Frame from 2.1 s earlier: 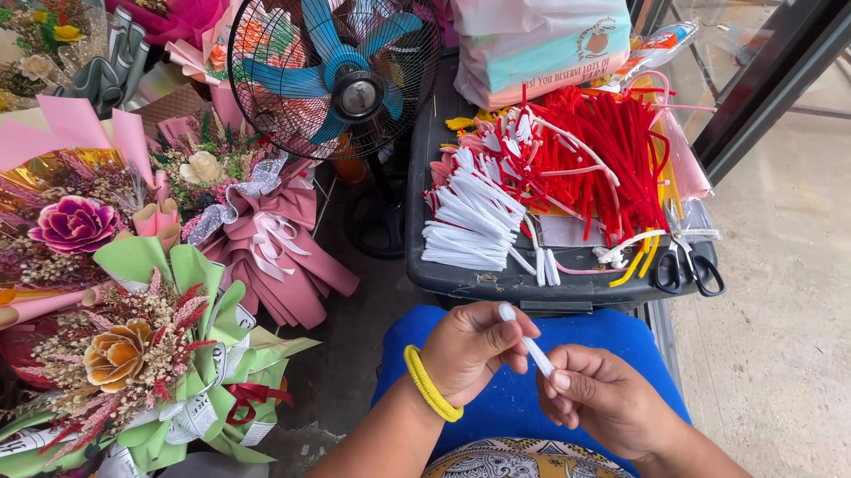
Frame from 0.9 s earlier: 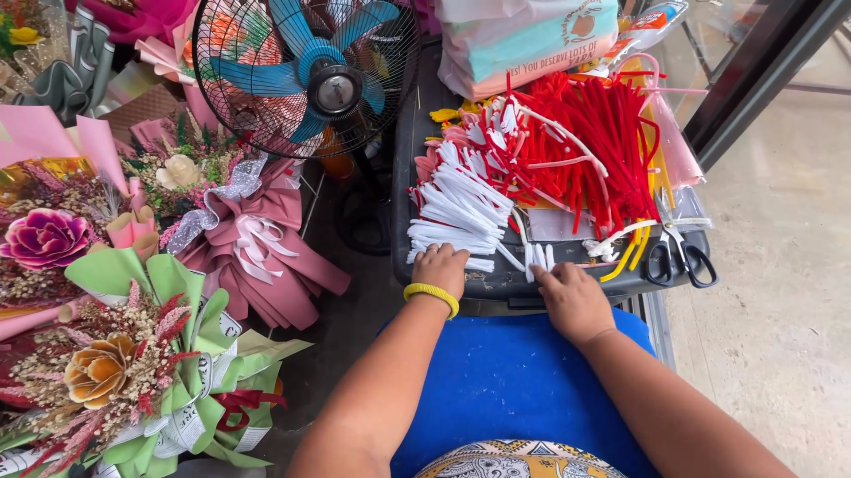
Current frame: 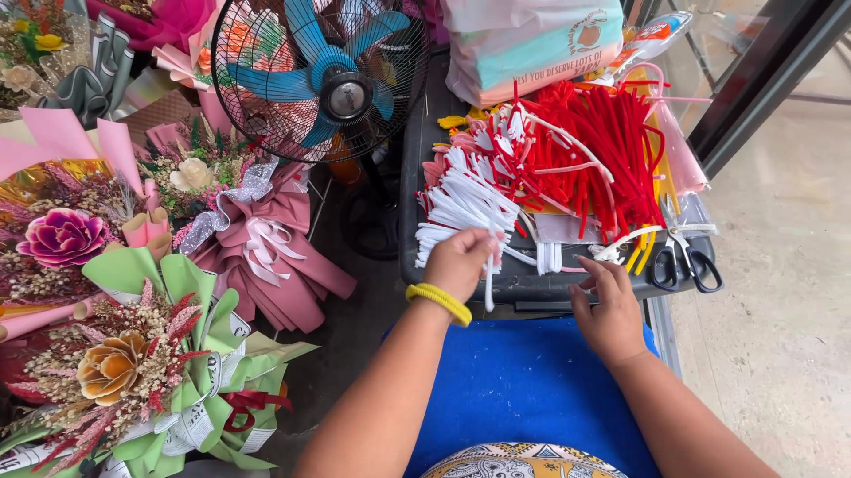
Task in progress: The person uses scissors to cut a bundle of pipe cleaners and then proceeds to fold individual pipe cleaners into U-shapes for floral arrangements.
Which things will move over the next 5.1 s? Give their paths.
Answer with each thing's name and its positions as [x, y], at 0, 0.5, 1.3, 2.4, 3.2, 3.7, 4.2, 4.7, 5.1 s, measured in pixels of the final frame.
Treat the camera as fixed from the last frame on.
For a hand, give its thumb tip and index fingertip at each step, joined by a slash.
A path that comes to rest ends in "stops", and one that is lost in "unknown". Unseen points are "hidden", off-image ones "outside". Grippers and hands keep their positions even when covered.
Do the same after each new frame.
small bunch of folded white pipe cleaners: [553, 258] [544, 252] [556, 226] [540, 243] stops
white pipe cleaner: [489, 276] [498, 297] [491, 305] [551, 330] [535, 350] [531, 353] [516, 373] [531, 325] [555, 252]
left hand: [495, 240]/[501, 239] [485, 313]/[499, 318] [480, 321]/[493, 325] [522, 345]/[525, 353] [530, 368]/[528, 359] [543, 383]/[541, 365] [526, 375]/[534, 377] [422, 289]/[429, 288] [471, 309]/[473, 309]
right hand: [579, 287]/[585, 258] [526, 263]/[556, 247] [565, 233]/[568, 225] [593, 336]/[577, 324] [547, 383]/[537, 396] [545, 389]/[534, 408] [540, 400]/[537, 430] [549, 350]/[538, 372] [563, 252]/[563, 278]

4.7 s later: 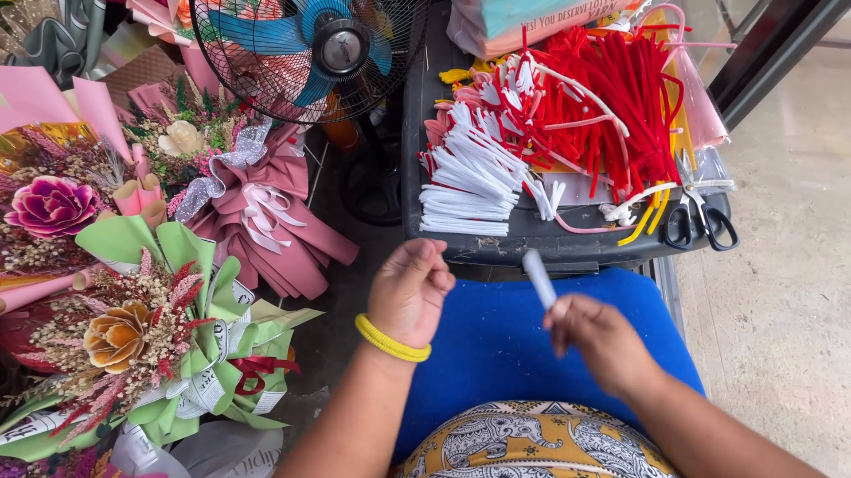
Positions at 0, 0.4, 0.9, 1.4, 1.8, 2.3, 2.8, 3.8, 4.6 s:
white pipe cleaner: [541, 283] [563, 210] stops
white pipe cleaner: hidden hidden hidden hidden hidden hidden [535, 269] [539, 275] [543, 288]
left hand: [429, 248]/[436, 247] [480, 267]/[481, 268] [463, 241]/[470, 234] [456, 220]/[457, 213] [475, 206]/[476, 198] [471, 204]/[473, 196] [519, 272]/[519, 272] [522, 313]/[523, 316] [535, 308]/[527, 307]
right hand: [559, 307]/[547, 329] [572, 210]/[571, 236] [560, 248]/[567, 236] [563, 248]/[568, 238] [562, 251]/[568, 241] [562, 252]/[569, 242] [552, 270]/[545, 249] [586, 284]/[583, 291] [546, 323]/[545, 336]

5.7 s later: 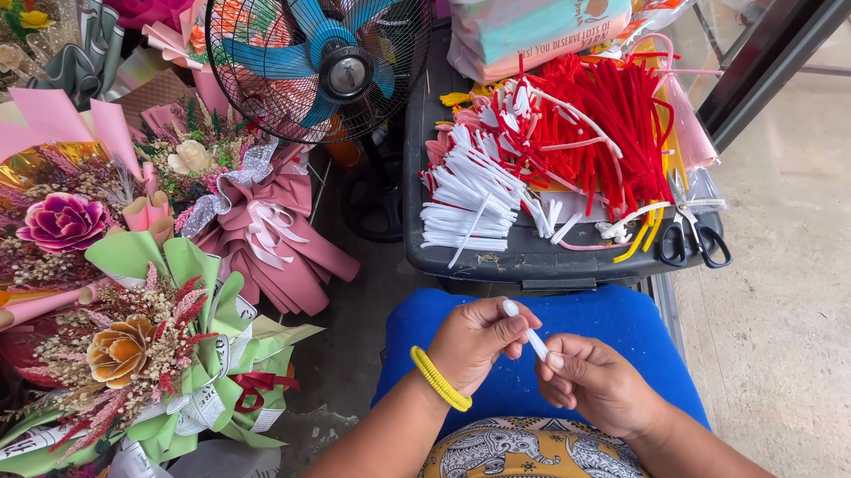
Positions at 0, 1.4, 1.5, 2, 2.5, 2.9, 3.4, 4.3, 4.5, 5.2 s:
white pipe cleaner: [527, 331] [552, 211] stops
white pipe cleaner: [469, 232] [469, 232] [469, 232] [469, 241] [498, 301] [526, 297] [526, 276] [519, 281] [528, 286] [526, 284]
left hand: [527, 319]/[538, 323] [463, 256]/[461, 253] [458, 255]/[459, 255] [461, 259]/[461, 260] [462, 310]/[470, 302] [491, 323]/[496, 322] [532, 305]/[530, 299] [523, 308]/[524, 312] [531, 317]/[533, 325] [527, 312]/[527, 315]
right hand: [550, 359]/[547, 378] [536, 310]/[537, 304] [543, 305]/[543, 299] [546, 303]/[545, 298] [545, 296]/[528, 280] [576, 300]/[567, 282] [547, 304]/[544, 314] [599, 271]/[596, 245] [574, 286]/[561, 273] [555, 305]/[556, 300]

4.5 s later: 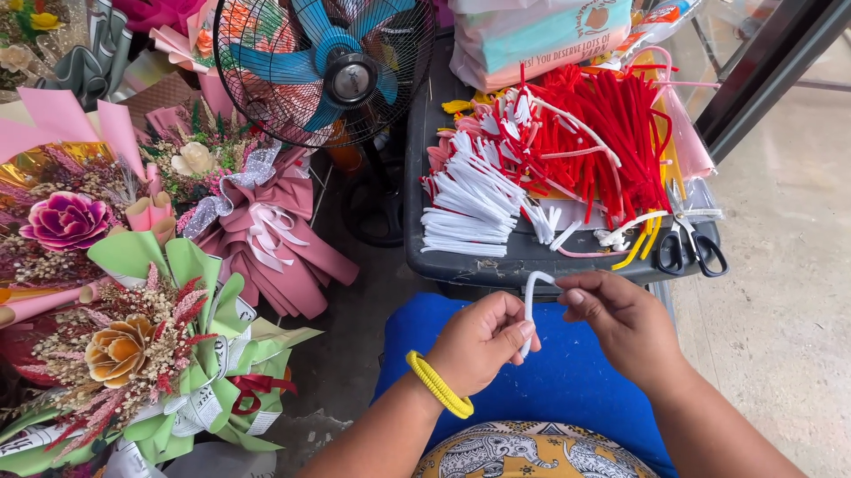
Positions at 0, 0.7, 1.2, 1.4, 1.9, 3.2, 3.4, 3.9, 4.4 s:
white pipe cleaner: [529, 293] [529, 290] [529, 303] [533, 304] [538, 308] [516, 328] [515, 335] [539, 286] [571, 230]
left hand: [531, 325]/[533, 332] [527, 319]/[527, 323] [533, 340]/[529, 344] [535, 343]/[533, 346] [537, 345]/[533, 348] [533, 337]/[541, 340] [521, 338]/[533, 338] [425, 261]/[437, 260] [482, 269]/[485, 260]
right hand: [573, 295]/[561, 281] [555, 313]/[556, 308] [571, 299]/[565, 269] [558, 315]/[547, 294] [570, 309]/[558, 305] [541, 357]/[535, 378] [539, 364]/[540, 385] [560, 316]/[544, 326] [556, 258]/[575, 246]

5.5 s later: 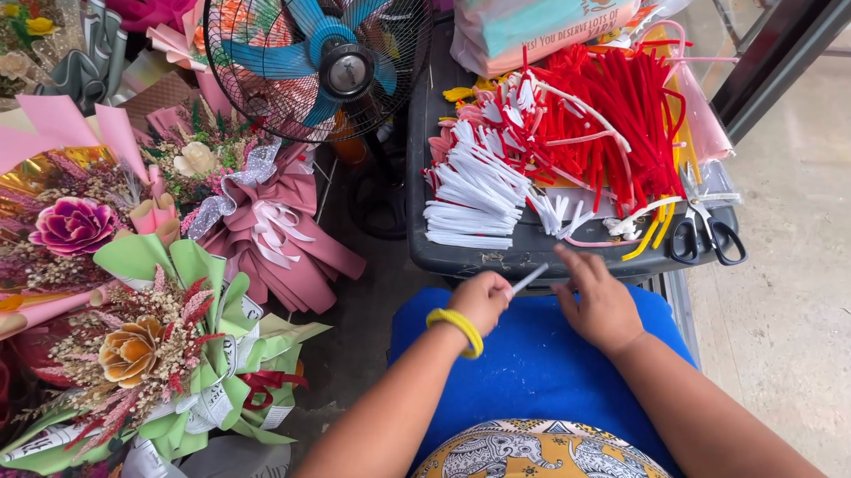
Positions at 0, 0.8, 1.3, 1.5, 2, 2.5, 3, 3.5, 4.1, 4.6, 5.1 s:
white pipe cleaner: [527, 280] [538, 310] [556, 320] [545, 301] [539, 288] [518, 271] [508, 280] [569, 214] hidden hidden hidden
left hand: [507, 296]/[511, 295] [524, 334]/[531, 335] [547, 338]/[543, 334] [535, 315]/[537, 314] [542, 328]/[556, 304] [525, 271]/[538, 278] [465, 224]/[476, 229] [476, 244]/[481, 236] [471, 241]/[476, 238] [477, 215]/[482, 212] [507, 217]/[505, 217]
right hand: [560, 287]/[558, 247] [589, 325]/[578, 312] [564, 352]/[549, 349] [562, 340]/[558, 354] [551, 322]/[551, 350] [546, 304]/[534, 320] [528, 302]/[525, 323] [569, 215]/[568, 240] [535, 301]/[535, 313] [536, 299]/[537, 305] [568, 225]/[573, 185]

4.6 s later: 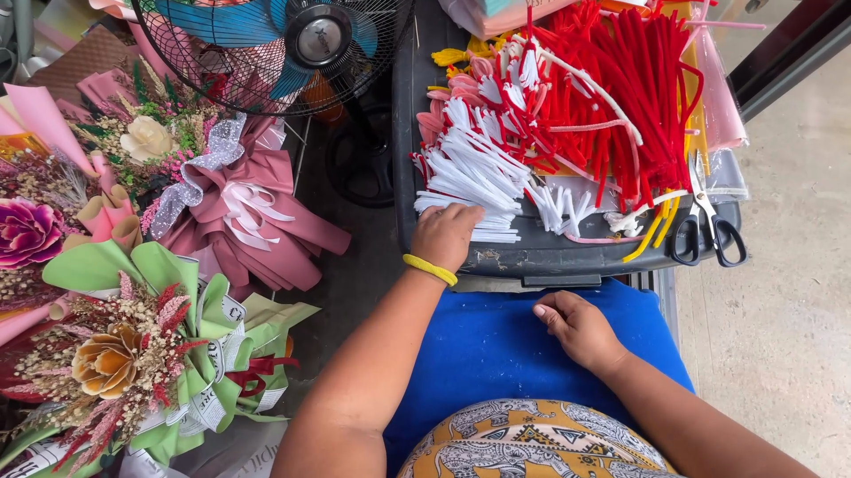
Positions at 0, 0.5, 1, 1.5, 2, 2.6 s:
white pipe cleaner: hidden [529, 224] [542, 259] [550, 258] [534, 245] [525, 270]
left hand: [477, 214]/[482, 209] [513, 231]/[510, 227] [527, 270]/[523, 264] [513, 281]/[518, 278] [523, 252]/[526, 251] [544, 306]/[550, 290]
right hand: [537, 306]/[537, 308] [582, 247]/[592, 208] [577, 253]/[569, 238] [595, 242]/[591, 233] [545, 275]/[539, 285] [544, 300]/[538, 319]

